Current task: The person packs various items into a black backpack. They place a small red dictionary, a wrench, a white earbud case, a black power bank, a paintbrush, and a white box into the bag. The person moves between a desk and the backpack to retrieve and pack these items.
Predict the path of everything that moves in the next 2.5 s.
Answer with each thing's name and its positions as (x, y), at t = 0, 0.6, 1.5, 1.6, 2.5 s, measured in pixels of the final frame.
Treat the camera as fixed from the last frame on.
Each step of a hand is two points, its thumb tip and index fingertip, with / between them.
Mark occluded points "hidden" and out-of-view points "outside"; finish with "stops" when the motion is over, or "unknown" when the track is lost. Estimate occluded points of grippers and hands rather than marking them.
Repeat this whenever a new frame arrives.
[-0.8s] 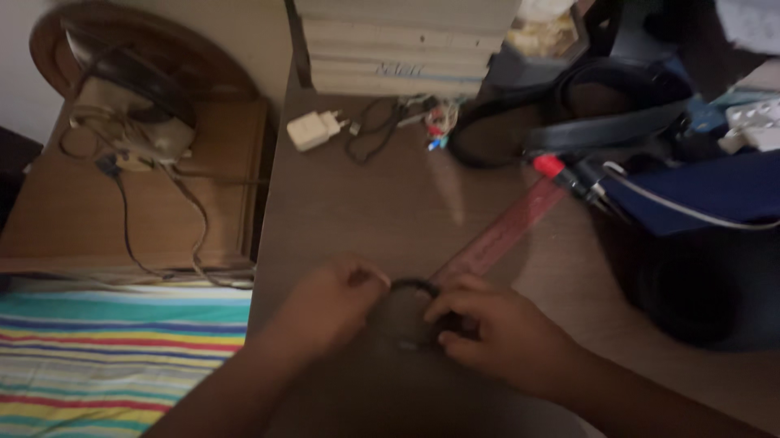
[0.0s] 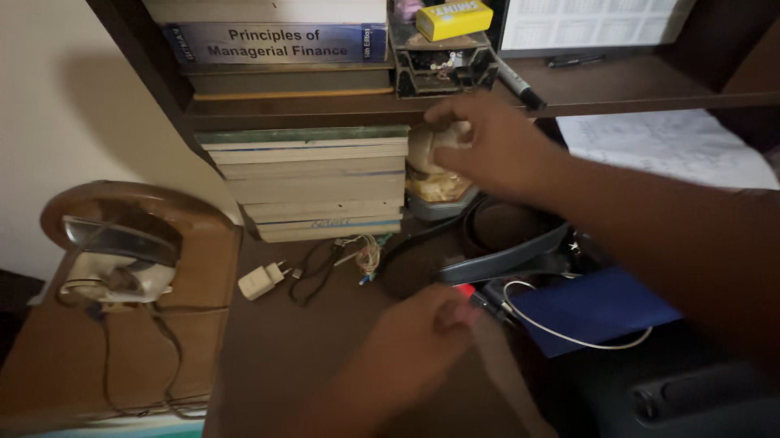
yellow Smint box: (453, 19) (475, 30) (432, 316) (453, 345) (467, 294)
black wristband: (401, 424) outside outside outside hidden
left hand: (465, 331)/(461, 324) (521, 384)/(506, 343) (440, 327)/(436, 322) (449, 374)/(427, 375) (401, 338)/(393, 329)
right hand: (440, 158)/(433, 119) (465, 82)/(493, 36) (461, 333)/(413, 283) (457, 369)/(417, 314) (479, 327)/(477, 279)

